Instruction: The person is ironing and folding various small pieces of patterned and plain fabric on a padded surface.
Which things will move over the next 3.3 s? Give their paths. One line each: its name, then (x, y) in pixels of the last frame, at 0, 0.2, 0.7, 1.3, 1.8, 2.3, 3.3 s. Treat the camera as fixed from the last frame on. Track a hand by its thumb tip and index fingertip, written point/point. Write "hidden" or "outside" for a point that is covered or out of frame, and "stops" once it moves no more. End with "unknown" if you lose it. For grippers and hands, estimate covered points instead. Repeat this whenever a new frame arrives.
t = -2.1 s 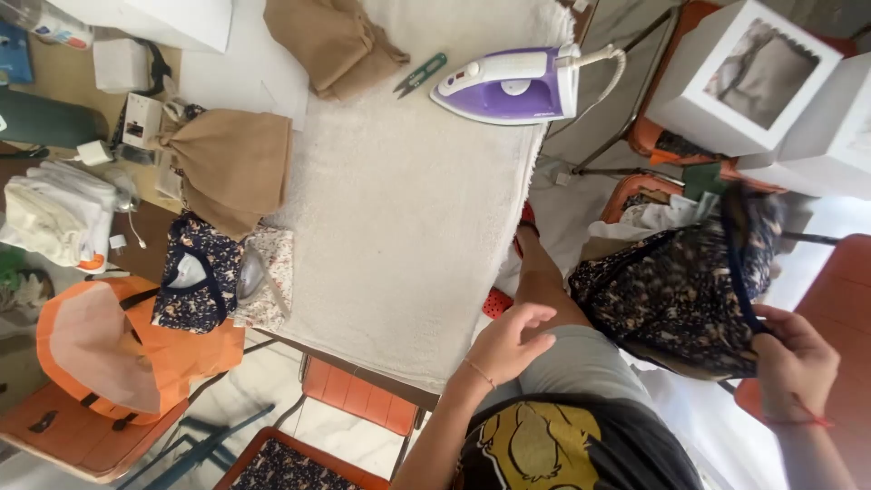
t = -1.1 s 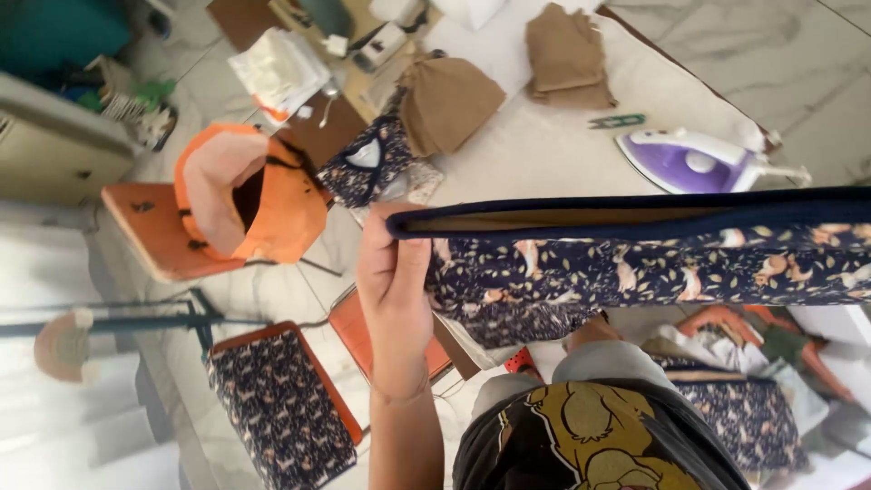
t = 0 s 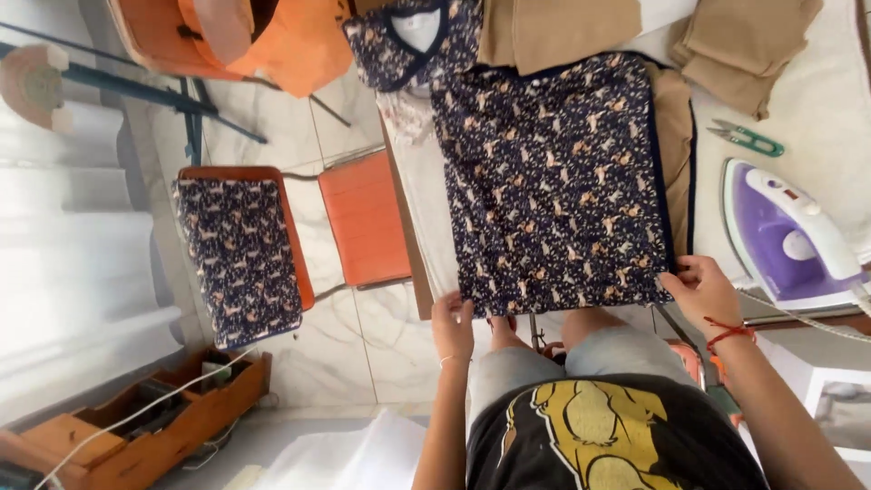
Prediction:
navy animal-print blanket with tan lining: (558, 188) (559, 195) (555, 224) (554, 207) (536, 213) (508, 237) (385, 376)
left hand: (467, 302)/(458, 293) (466, 310)/(461, 314) (459, 339)/(451, 336) (600, 183)/(588, 180) (393, 278)/(415, 260) (384, 310)/(402, 326) outside/(296, 476)
right hand: (661, 275)/(678, 264) (653, 275)/(683, 300) (656, 301)/(673, 293) (593, 300)/(578, 273) (637, 255)/(629, 241) (610, 181)/(612, 182) (435, 269)/(430, 270)

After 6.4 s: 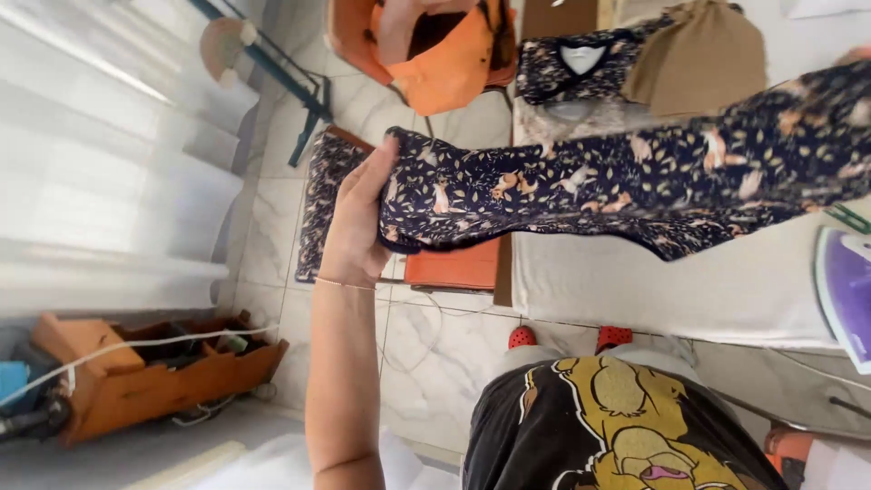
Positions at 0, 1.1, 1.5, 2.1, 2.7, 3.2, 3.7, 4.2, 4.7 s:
navy animal-print blanket with tan lining: (626, 184) (725, 115) (693, 186) (650, 245) (651, 246) (659, 237) (651, 240) (648, 232) (653, 243)
purple and white iron: (847, 293) (847, 293) (847, 293) (847, 293) (847, 293) (866, 307) (708, 196) (621, 217) (603, 265)
left hand: (392, 140)/(415, 148) (541, 34)/(528, 19) (535, 268)/(532, 264) (540, 294)/(532, 303) (549, 278)/(537, 287) (553, 270)/(540, 277) (540, 272)/(540, 282) (529, 311)/(526, 318) (529, 330)/(517, 332)

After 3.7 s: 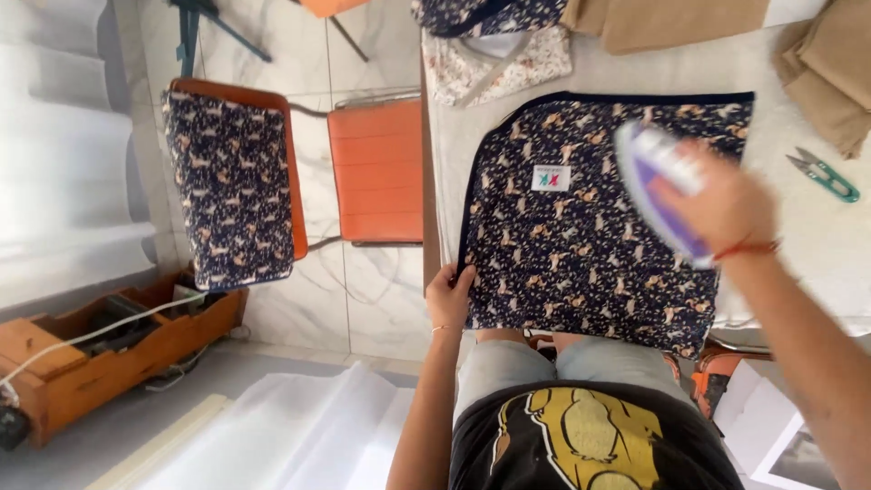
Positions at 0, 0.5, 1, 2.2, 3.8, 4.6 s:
navy animal-print blanket with tan lining: (599, 220) (596, 210) (604, 215) (608, 220) (695, 196) (589, 213)
purple and white iron: (670, 191) (553, 233) (530, 297) outside outside (729, 279)
left hand: (469, 268)/(470, 277) (460, 310)/(458, 313) (464, 323)/(452, 324) (513, 142)/(500, 155) (460, 293)/(473, 303) (488, 309)/(503, 307)
right hand: (657, 175)/(675, 149) (543, 254)/(537, 215) (511, 331)/(491, 299) (713, 145)/(732, 155) unknown

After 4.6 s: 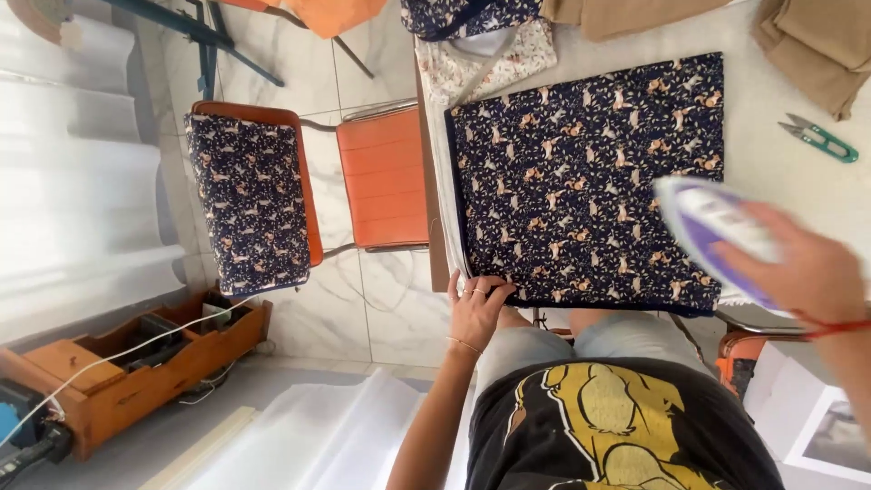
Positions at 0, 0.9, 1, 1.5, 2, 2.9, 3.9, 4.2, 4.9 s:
navy animal-print blanket with tan lining: (588, 191) (588, 202) (587, 206) (588, 199) (596, 195) (610, 201) (597, 175) (594, 145) (583, 147)
purple and white iron: (728, 238) (545, 136) (533, 154) (644, 146) (790, 273) (827, 222) stops
left hand: (497, 292)/(511, 288) (481, 291)/(494, 295) (483, 294)/(495, 297) (498, 296)/(501, 301) (497, 300)/(499, 301) (497, 294)/(505, 300) (487, 243)/(491, 239) (476, 152)/(463, 154) (468, 200)/(457, 195)
right hand: (720, 248)/(745, 209) (529, 132)/(524, 99) (515, 163)/(507, 131) (631, 134)/(653, 103) (796, 255)/(834, 237) (733, 297)/(743, 315) (788, 226)/(764, 228) (720, 94)/(720, 100) (604, 175)/(615, 130)

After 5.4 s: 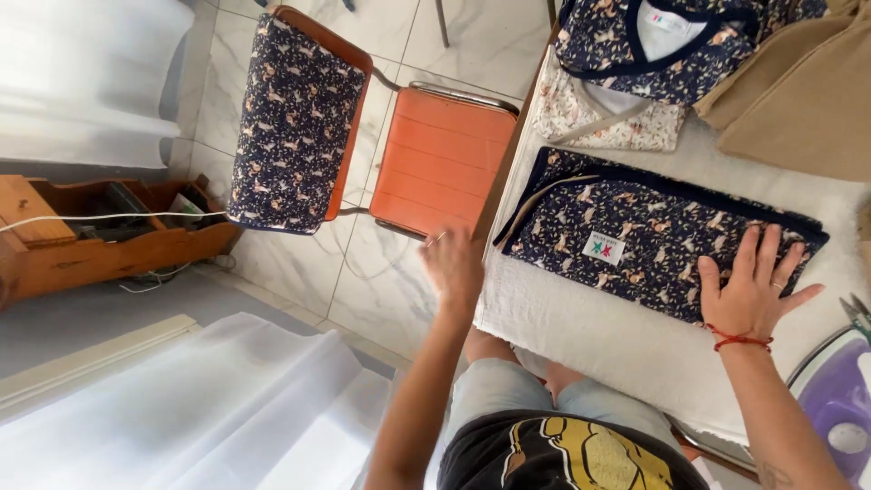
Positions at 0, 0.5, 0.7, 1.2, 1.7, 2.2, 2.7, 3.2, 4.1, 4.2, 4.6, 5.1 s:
navy animal-print blanket with tan lining: (656, 234) (645, 247) (631, 224) (592, 253) (604, 257) (602, 251) (607, 250) (470, 191) (439, 183) stops
navy animal-print blanket with tan lining: hidden hidden hidden hidden hidden hidden hidden hidden (551, 466) (550, 469) (556, 469) outside
left hand: (493, 243)/(471, 235) (612, 272)/(608, 285) (585, 264)/(585, 259) (526, 304)/(516, 313) (526, 279)/(519, 292) (557, 271)/(560, 243) (522, 288)/(511, 280) (365, 239)/(367, 216) (545, 373)/(554, 377) (551, 384)/(560, 389) (524, 406)/(536, 410) (516, 472)/(587, 468)
right hand: (705, 258)/(747, 229) (633, 217)/(660, 201) (674, 195)/(686, 183) (627, 322)/(642, 309) (634, 299)/(651, 302) (573, 294)/(573, 258) (608, 271)/(636, 268) (434, 205)/(450, 190) (566, 459)/(581, 450) (538, 445)/(557, 437) (536, 440)/(539, 435) outside

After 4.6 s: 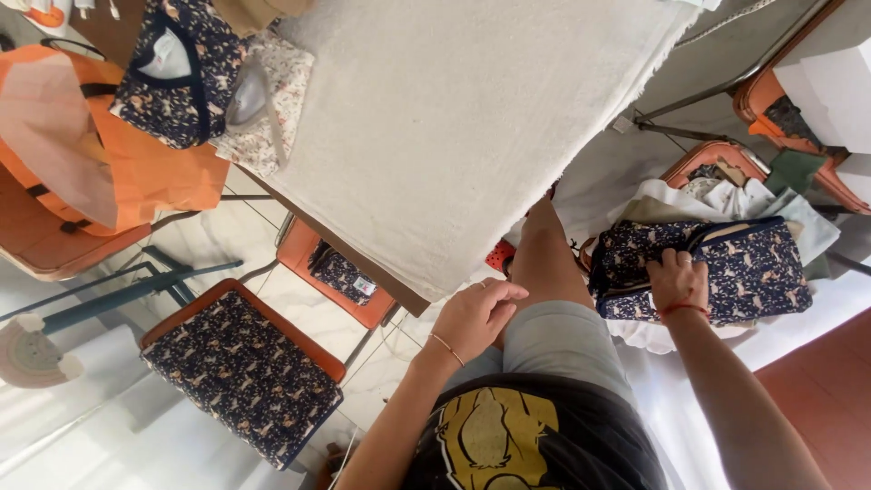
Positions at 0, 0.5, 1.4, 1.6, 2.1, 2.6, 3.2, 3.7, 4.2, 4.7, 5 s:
navy animal-print blanket with tan lining: (701, 269) (690, 293) (376, 194) (395, 178) (433, 157) (442, 162) (436, 186) (462, 184) (458, 173) (445, 171) (428, 174)
left hand: (508, 307)/(521, 295) (568, 358)/(584, 275) (284, 183)/(269, 154) (379, 231)/(383, 236) (431, 326)/(406, 331) (428, 328)/(406, 325) (406, 345)/(390, 335) (457, 50)/(446, 38) (489, 30)/(471, 17) (478, 80)/(458, 52) (341, 130)/(349, 116)
right hand: (653, 277)/(651, 270) (761, 360)/(779, 365) (510, 57)/(507, 30) (538, 138)/(562, 136) (574, 169)/(591, 155) (580, 204)/(606, 177) (633, 242)/(632, 235) (641, 246)/(637, 243) (632, 230)/(634, 225) (570, 205)/(597, 195) (576, 272)/(585, 261)

